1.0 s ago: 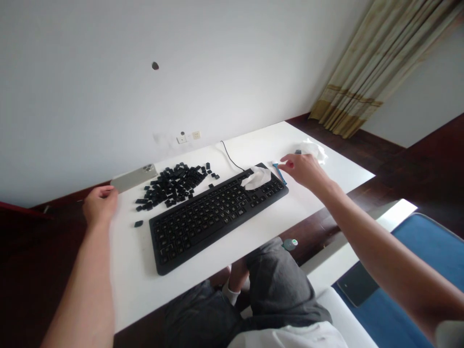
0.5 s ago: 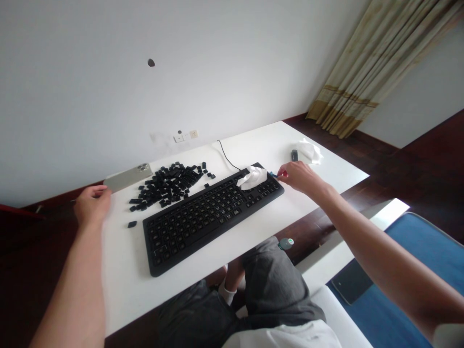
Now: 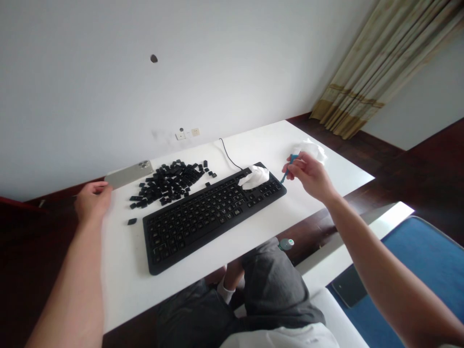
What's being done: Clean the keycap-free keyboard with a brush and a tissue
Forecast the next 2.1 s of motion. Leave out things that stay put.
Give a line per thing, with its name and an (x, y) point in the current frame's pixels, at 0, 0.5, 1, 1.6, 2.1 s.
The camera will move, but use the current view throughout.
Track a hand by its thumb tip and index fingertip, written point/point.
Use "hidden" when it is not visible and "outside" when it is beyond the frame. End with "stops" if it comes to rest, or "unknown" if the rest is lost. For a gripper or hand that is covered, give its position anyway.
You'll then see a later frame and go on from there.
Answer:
small blue cleaning brush: (289, 165) (292, 169) (290, 171) (291, 182) (291, 179)
right hand: (289, 165)/(293, 166) (289, 171)/(288, 173) (288, 173)/(285, 177) (282, 186)/(284, 187) (283, 185)/(283, 186)

